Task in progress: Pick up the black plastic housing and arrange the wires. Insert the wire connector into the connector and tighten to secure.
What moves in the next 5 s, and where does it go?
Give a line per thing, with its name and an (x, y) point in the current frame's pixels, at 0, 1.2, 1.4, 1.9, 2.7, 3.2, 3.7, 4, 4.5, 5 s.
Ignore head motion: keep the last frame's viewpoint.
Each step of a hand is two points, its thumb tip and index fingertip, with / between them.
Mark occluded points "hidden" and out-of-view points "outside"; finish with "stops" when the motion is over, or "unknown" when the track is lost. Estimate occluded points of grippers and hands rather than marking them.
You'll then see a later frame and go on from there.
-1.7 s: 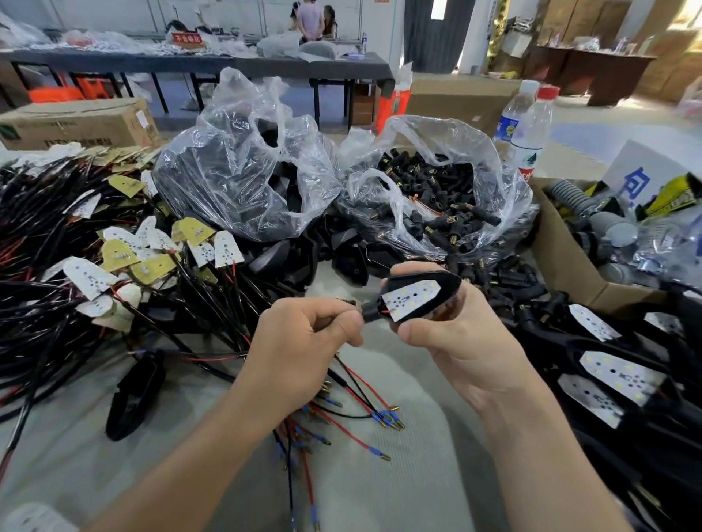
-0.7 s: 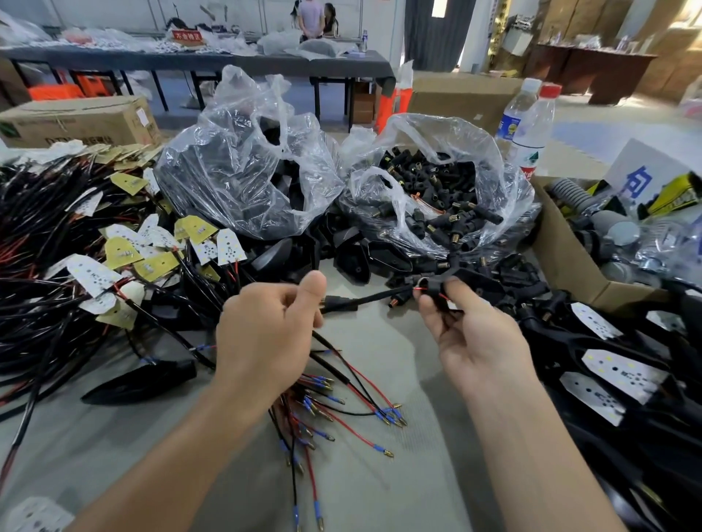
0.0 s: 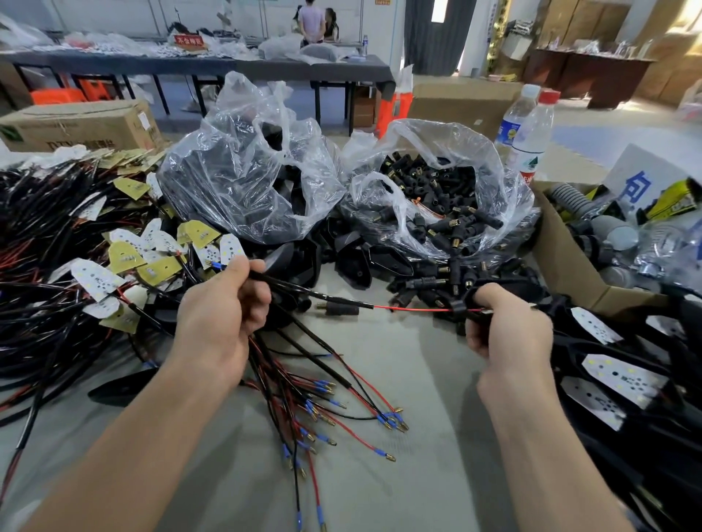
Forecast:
black plastic lamp housing: (507, 294) (404, 498) (410, 497) (394, 502) (450, 513) (450, 518) (449, 517) (452, 518) (420, 525) (417, 527)
LED board with black cable: (346, 302) (310, 358) (321, 365) (340, 358) (340, 400) (318, 429) (324, 437) (324, 444) (309, 460) (309, 465)
black connector stem with brass thread: hidden hidden hidden hidden hidden hidden (453, 287) (455, 302) (394, 296) (376, 309)
left hand: (240, 258)/(262, 271) (283, 263)/(292, 304) (268, 262)/(278, 293) (293, 268)/(308, 311) (270, 259)/(288, 264) (318, 309)/(324, 300) (322, 307)/(330, 300) (322, 318)/(327, 307) (329, 310)/(333, 303) (328, 311)/(336, 309)
right hand: (469, 293)/(479, 300) (309, 406)/(326, 400) (338, 452)/(333, 431) (342, 444)/(339, 407) (371, 367)/(369, 372) (427, 317)/(420, 275) (434, 311)/(434, 274) (451, 302)/(441, 287) (401, 293)/(401, 282) (383, 314)/(383, 301)

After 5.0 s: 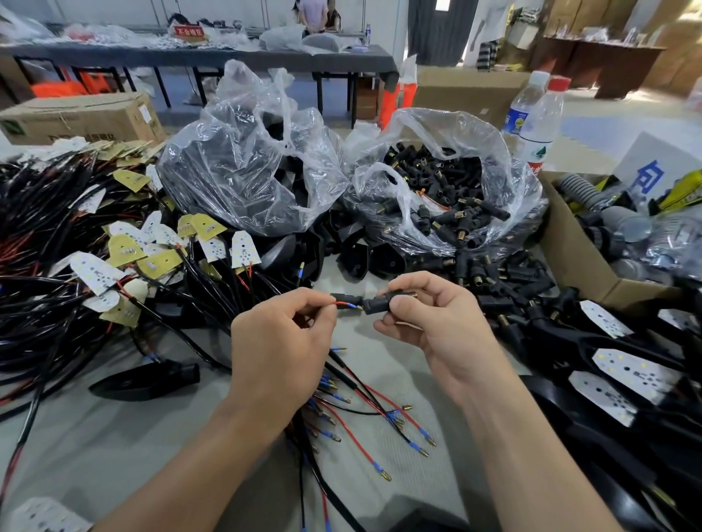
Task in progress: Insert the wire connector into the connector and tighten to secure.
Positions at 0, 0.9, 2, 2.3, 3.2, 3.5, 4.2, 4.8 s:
LED board with black cable: (313, 461) (333, 439) (346, 441) (350, 439) (340, 442) (374, 435) (372, 436) (401, 433)
black connector stem with brass thread: (381, 303) (390, 296) (373, 316) (376, 304) (378, 329) (396, 311) (391, 317) (397, 307)
left hand: (332, 305)/(340, 303) (347, 320)/(348, 318) (355, 335)/(360, 331) (355, 328)/(356, 321) (365, 328)/(374, 311) (346, 316)/(363, 299) (340, 309)/(355, 287) (356, 324)/(362, 318)
right hand: (387, 308)/(388, 294) (395, 299)/(392, 289) (377, 306)/(382, 290) (400, 278)/(387, 292) (389, 289)/(380, 309) (417, 287)/(402, 295) (410, 294)/(397, 307) (422, 291)/(407, 296)

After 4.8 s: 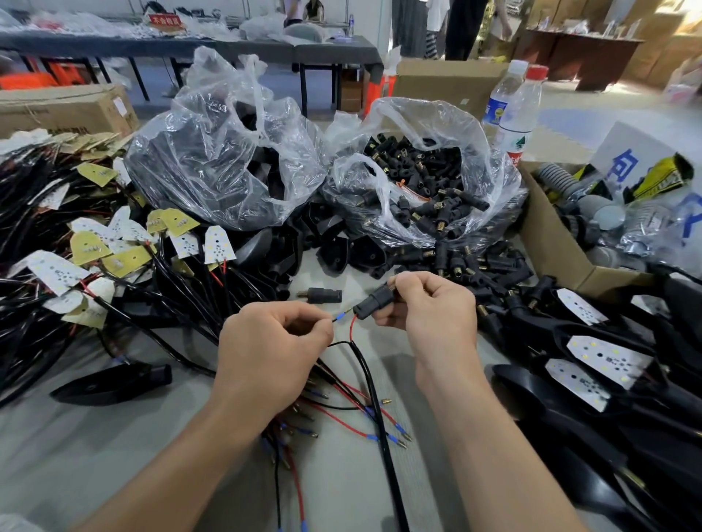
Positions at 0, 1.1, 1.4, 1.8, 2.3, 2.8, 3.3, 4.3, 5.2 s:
LED board with black cable: (380, 428) (389, 425) (387, 426) (386, 425) (371, 414) (358, 414) (361, 411) (359, 415) (340, 408)
black connector stem with brass thread: (375, 301) (373, 303) (362, 303) (369, 310) (352, 303) (356, 304) (362, 302) (355, 313) (359, 326)
left hand: (333, 318)/(338, 312) (335, 323)/(345, 320) (324, 321)/(333, 333) (342, 326)/(342, 331) (325, 311)/(330, 322) (332, 305)/(329, 298) (326, 301)/(323, 299) (330, 325)/(332, 322) (361, 331)/(351, 311)
right hand: (400, 283)/(385, 289) (397, 274)/(386, 289) (389, 279)/(378, 292) (387, 287)/(378, 297) (377, 286)/(375, 295) (379, 288)/(377, 294) (385, 289)/(382, 293) (379, 294)/(373, 300) (380, 280)/(383, 301)

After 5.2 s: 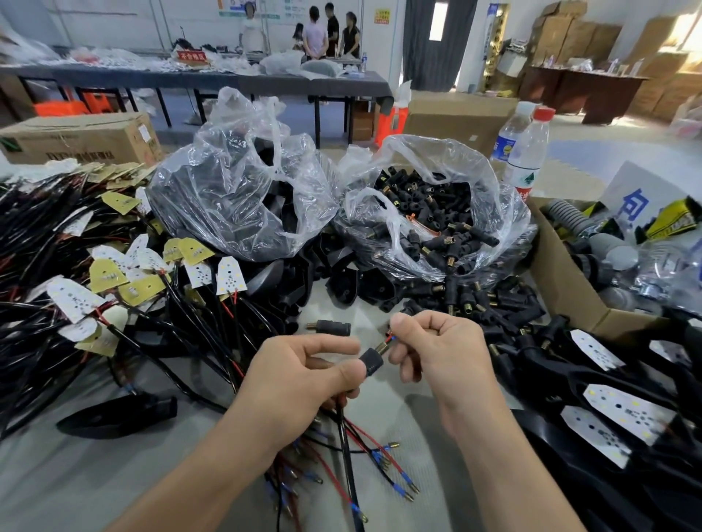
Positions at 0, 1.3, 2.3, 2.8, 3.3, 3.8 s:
black plastic lamp housing: hidden hidden outside (340, 484) (331, 441) (339, 403)
LED board with black cable: (346, 450) (341, 471) (344, 431) (419, 328) (388, 298) (445, 289)
black connector stem with brass thread: (367, 363) (359, 360) (369, 356) (389, 371) (361, 343) (403, 310)
left hand: (369, 369)/(360, 347) (368, 378)/(362, 342) (360, 368)/(380, 366) (373, 382)/(389, 376) (350, 358)/(366, 349) (351, 352)/(342, 357)
right hand: (389, 316)/(392, 338) (387, 314)/(374, 323) (379, 321)/(371, 330) (441, 295)/(434, 304) (370, 314)/(361, 348) (412, 299)/(404, 298)

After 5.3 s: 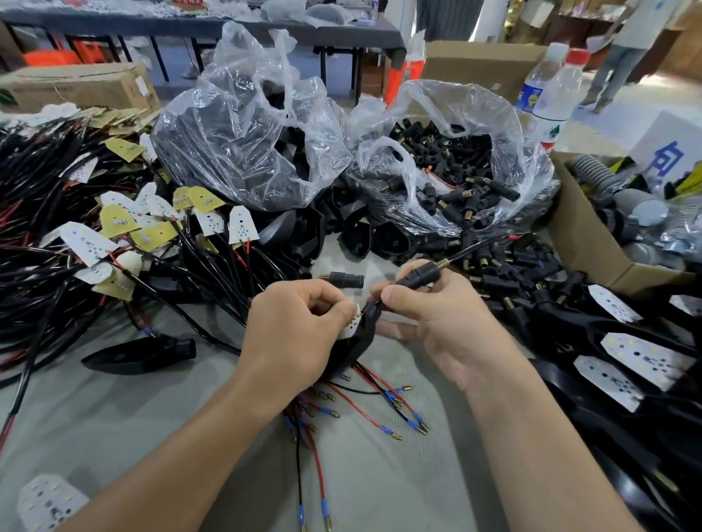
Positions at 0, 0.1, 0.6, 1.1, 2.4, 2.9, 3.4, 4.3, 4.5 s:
black plastic lamp housing: (351, 342) (350, 343) (368, 337) (386, 327) (356, 308) (349, 291) (346, 281) (332, 286) (337, 283)
LED board with black cable: (461, 253) (462, 251) (488, 259) (499, 265) (480, 256) (492, 265) (489, 267) (465, 263) (471, 251)
black connector stem with brass thread: (419, 276) (418, 279) (435, 273) (450, 268) (432, 274) (437, 277) (440, 272) (408, 274) (415, 264)
left hand: (352, 300)/(351, 312) (348, 293)/(347, 305) (352, 295)/(361, 302) (384, 286)/(366, 343) (348, 275)/(367, 281) (334, 265)/(339, 271) (334, 264)/(331, 262) (333, 281)/(335, 272) (339, 279)/(352, 281)
right hand: (377, 300)/(397, 281) (376, 308)/(395, 284) (388, 294)/(412, 270) (406, 276)/(429, 257) (391, 287)/(404, 276) (389, 290)/(408, 272) (394, 277)/(408, 269) (399, 289)/(398, 262) (411, 277)/(412, 248)

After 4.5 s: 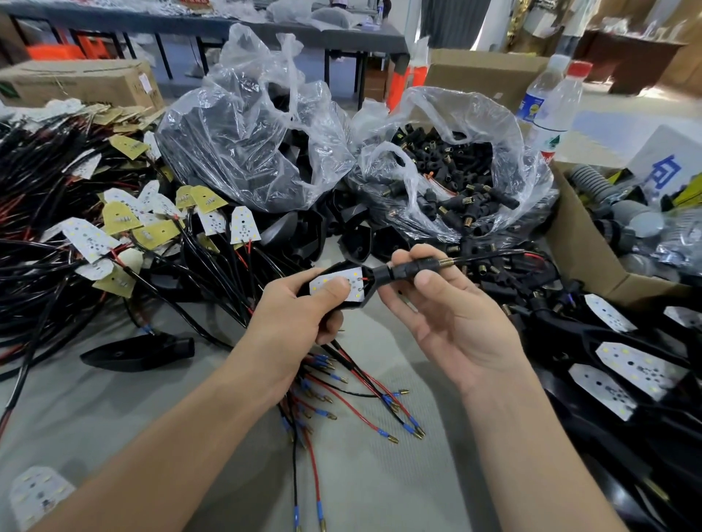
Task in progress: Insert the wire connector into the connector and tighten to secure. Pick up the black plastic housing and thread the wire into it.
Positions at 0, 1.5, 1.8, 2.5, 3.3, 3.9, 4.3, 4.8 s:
black plastic lamp housing: (338, 285) (357, 282) (363, 281) (560, 315) (541, 327) hidden hidden hidden
LED board with black cable: (472, 258) (471, 260) (486, 221) outside hidden hidden hidden hidden
black connector stem with brass thread: (416, 269) (415, 268) (420, 253) (694, 353) hidden hidden hidden hidden
yellow-backed LED board with black cable: hidden hidden hidden hidden hidden (330, 316) (357, 285) (365, 327)
left hand: (340, 282)/(352, 284) (331, 281)/(356, 284) (343, 290)/(367, 275) (502, 286)/(546, 322) (525, 333)/(562, 335) (303, 302)/(324, 305) (330, 278)/(344, 266) (292, 270)/(306, 261)
right hand: (412, 281)/(413, 253) (403, 280)/(403, 258) (407, 270)/(404, 242) outside/(700, 320) (576, 379)/(528, 322) (435, 309)/(423, 285) (393, 301)/(383, 313) (409, 360)/(404, 380)

